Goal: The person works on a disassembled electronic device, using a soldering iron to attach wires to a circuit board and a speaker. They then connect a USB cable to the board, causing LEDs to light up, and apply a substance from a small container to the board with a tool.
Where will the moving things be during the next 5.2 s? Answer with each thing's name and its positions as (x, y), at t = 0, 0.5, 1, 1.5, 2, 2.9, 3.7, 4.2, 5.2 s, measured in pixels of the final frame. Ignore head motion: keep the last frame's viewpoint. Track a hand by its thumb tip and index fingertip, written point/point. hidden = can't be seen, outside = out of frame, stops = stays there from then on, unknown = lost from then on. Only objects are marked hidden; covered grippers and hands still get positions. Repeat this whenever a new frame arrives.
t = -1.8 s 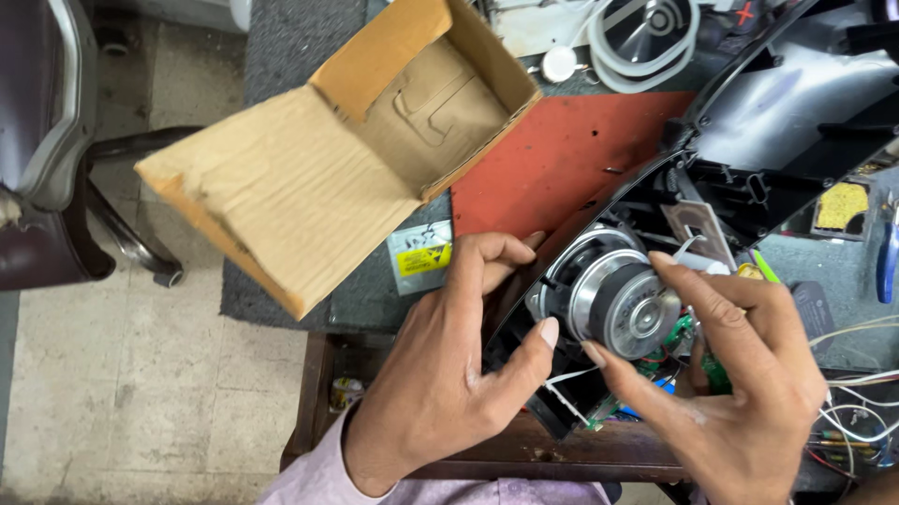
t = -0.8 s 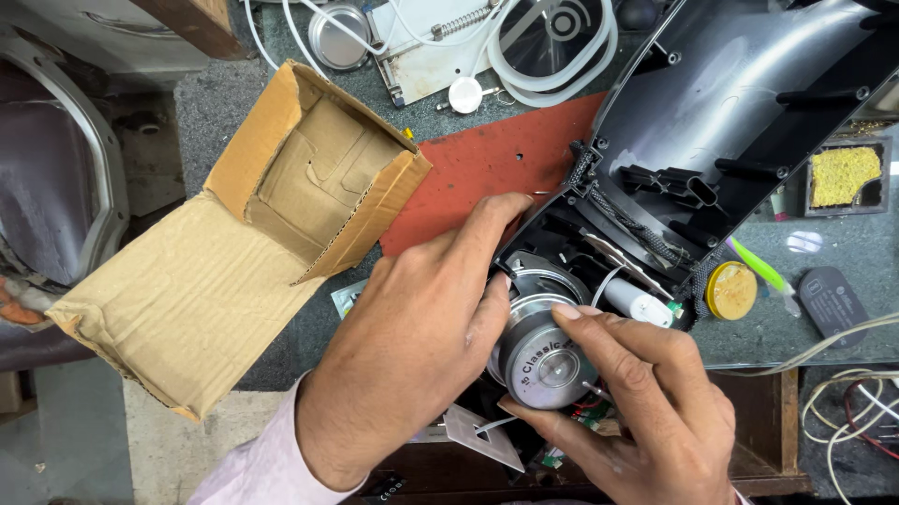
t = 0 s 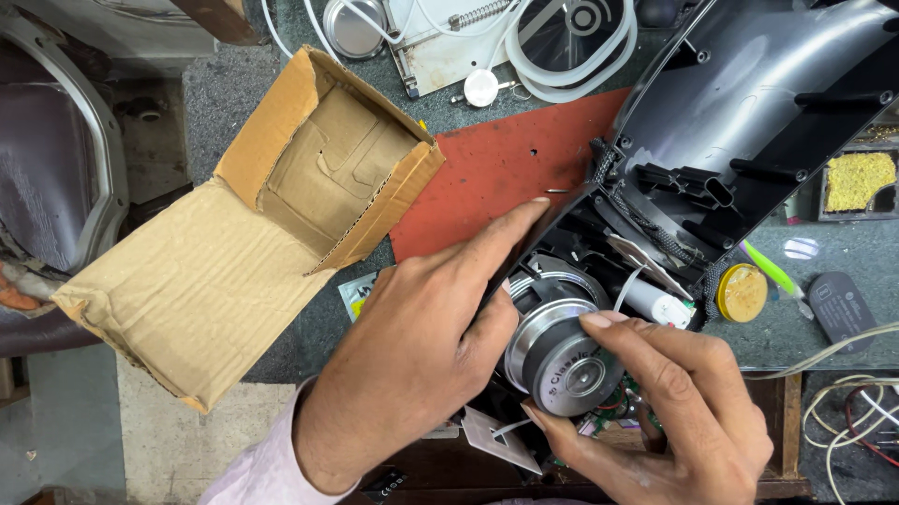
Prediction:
round silver speaker driver: (565, 362) (566, 352) (569, 354) (535, 352) (525, 381) (531, 409) (522, 411) (510, 404) (524, 354)
black plastic speaker housing: (639, 224) (648, 217) (636, 222) (595, 249) (591, 281) (597, 329) (572, 339) (544, 329) (575, 252)
green-handled screwdriver: hidden hidden (657, 413) (622, 413) (612, 444) (615, 466) (609, 464) (604, 450) (608, 414)
left hand: (505, 287)/(536, 195) (514, 294)/(545, 196) (515, 301)/(536, 210) (431, 378)/(444, 286) (439, 384)/(430, 291) (441, 385)/(424, 377) (445, 393)/(435, 372) (436, 400)/(427, 384) (426, 361)/(443, 280)
right hand: (535, 398)/(598, 318) (537, 391)/(600, 306) (549, 401)/(603, 307) (522, 400)/(573, 301) (505, 424)/(552, 330) (504, 437)/(548, 357) (500, 434)/(540, 351) (504, 431)/(545, 342) (506, 394)/(561, 303)

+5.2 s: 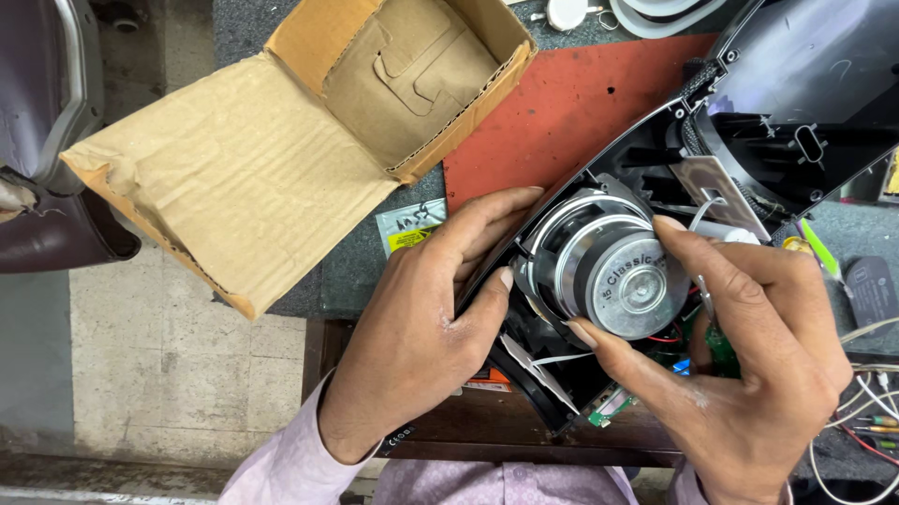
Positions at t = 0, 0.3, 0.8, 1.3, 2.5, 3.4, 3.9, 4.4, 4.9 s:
round silver speaker driver: (618, 276) (614, 278) (614, 278) (617, 275) (622, 281) (619, 279) (634, 297) (621, 289) (615, 288)
green-handled screwdriver: (718, 337) (719, 345) (719, 346) (682, 370) (687, 337) (716, 321) (726, 335) (703, 332) (720, 348)
left hand: (507, 277)/(534, 192) (509, 279)/(535, 196) (532, 286)/(543, 198) (530, 296)/(529, 182) (510, 323)/(512, 215) (538, 286)/(546, 223) (549, 312)/(556, 202) (522, 297)/(546, 200) (521, 288)/(536, 219)
right hand: (585, 321)/(678, 219) (589, 325)/(676, 224) (586, 329)/(673, 225) (566, 332)/(649, 255) (579, 331)/(665, 225) (607, 324)/(686, 220) (608, 331)/(692, 237) (589, 324)/(682, 235) (608, 344)/(691, 237)

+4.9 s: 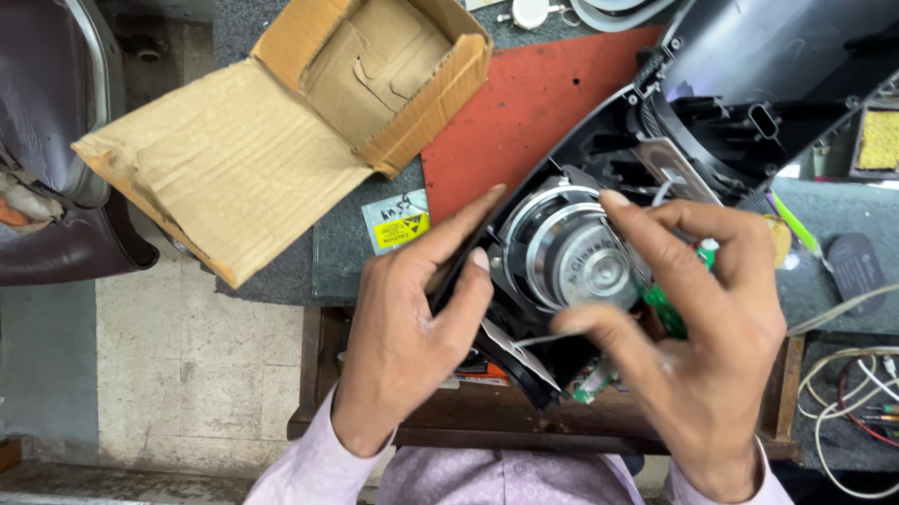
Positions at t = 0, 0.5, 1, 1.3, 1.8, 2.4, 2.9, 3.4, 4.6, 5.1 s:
round silver speaker driver: (582, 262) (576, 269) (576, 269) (580, 260) (564, 257) stops
black plastic speaker housing: (674, 147) (673, 133) (665, 143) (657, 133) (644, 154) stops
long green circuit board: (604, 372) (604, 372) (604, 372) (604, 372) (604, 372) (664, 370) (660, 357) (664, 345) (683, 330) (684, 329)
green-handled screwdriver: (657, 300) (731, 332) (736, 381) (892, 441) (773, 446) (670, 440) (662, 417) (661, 397) (694, 396) (692, 393)
left hand: (479, 257)/(493, 193) (480, 284)/(487, 228) (541, 374)/(514, 305) (622, 402)/(607, 304) (619, 488)/(594, 452) (592, 456)/(599, 465) (598, 442)/(597, 456) (599, 423)/(604, 443) (649, 402)/(633, 406) (646, 400)/(635, 406)
right hand: (559, 305)/(626, 197) (665, 288)/(648, 254) (651, 351)/(639, 302) (814, 369)/(797, 320) (742, 406)/(728, 376) (645, 428)/(618, 399) (631, 405)/(616, 393) (635, 391)/(621, 380) (664, 386)/(650, 375) (665, 379)/(649, 369)

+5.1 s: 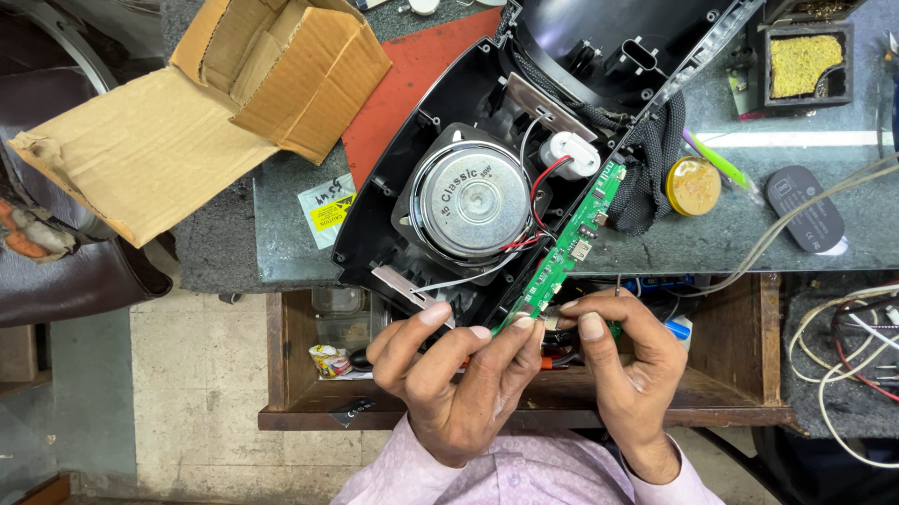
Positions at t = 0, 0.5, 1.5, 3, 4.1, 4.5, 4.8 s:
long green circuit board: (570, 245) (571, 244) (568, 247) (532, 264) stops
green-handled screwdriver: (615, 325) (617, 323) hidden (811, 182) stops
left hand: (545, 325)/(525, 326) (537, 324)/(523, 324) (544, 338)/(520, 337) outside (239, 335)/(202, 308) (301, 328)/(299, 297) (320, 355)/(334, 323)
right hand: (587, 315)/(574, 309) (586, 312)/(575, 308) (591, 313)/(576, 310) (810, 307)/(846, 283) unknown

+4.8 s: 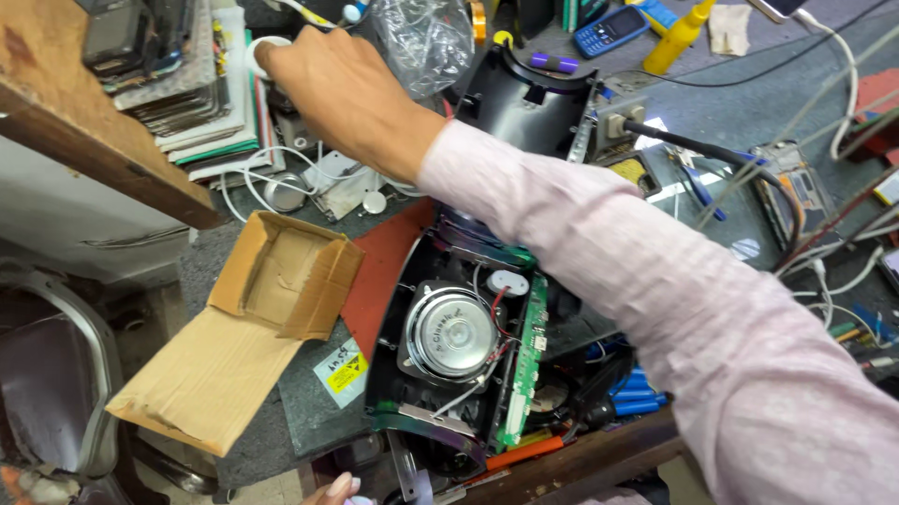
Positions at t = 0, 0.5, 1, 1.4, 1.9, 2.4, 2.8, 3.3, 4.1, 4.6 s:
small paper cup of screws: (267, 59) (555, 217) (720, 398) (701, 397) (687, 396) (649, 406) (626, 408) (618, 414) outside outside
left hand: outside/(389, 470) (551, 472)/(548, 451) (694, 441)/(682, 366) (681, 414)/(682, 367) (676, 405)/(662, 369) (649, 413)/(637, 372) (635, 418)/(620, 375) (620, 438)/(609, 385) outside outside
right hand: (292, 80)/(278, 59) (583, 261)/(590, 233) (730, 427)/(747, 394) (730, 417)/(726, 385) (709, 414)/(705, 389) (853, 356)/(845, 339) outside (833, 346)/(804, 329) outside outside/(406, 471)

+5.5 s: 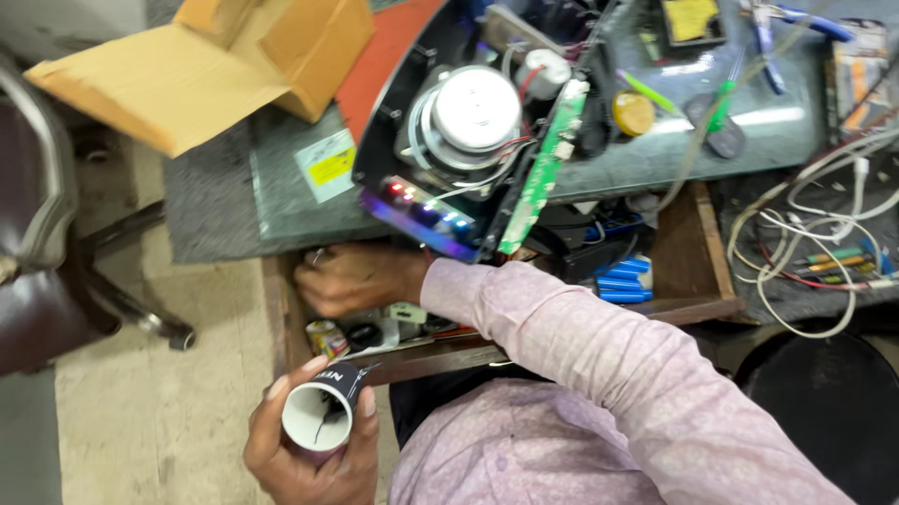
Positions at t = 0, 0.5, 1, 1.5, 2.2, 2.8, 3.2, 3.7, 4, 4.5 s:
small paper cup of screws: (322, 411) (466, 395) (574, 296) (569, 289) (566, 293) (561, 294) (564, 293) (601, 262) (712, 159) (762, 23)
long metal tweezers: hidden hidden (761, 285) (723, 294) (646, 314) (641, 311) (648, 309) (755, 267) (875, 219) outside
left hand: (372, 392)/(274, 390) (506, 388)/(447, 344) (576, 312)/(567, 255) (565, 304)/(560, 253) (565, 307)/(555, 257) (563, 310)/(553, 257) (564, 308)/(552, 254) (602, 290)/(595, 220) (702, 200)/(716, 112) (743, 61)/outside
right hand: (320, 297)/(327, 285) (576, 319)/(571, 304) (808, 276)/(811, 256) (704, 292)/(733, 279) (607, 299)/(622, 288) (601, 298)/(618, 287) (611, 295)/(632, 285) (737, 264)/(763, 269) (876, 230)/(892, 235) outside

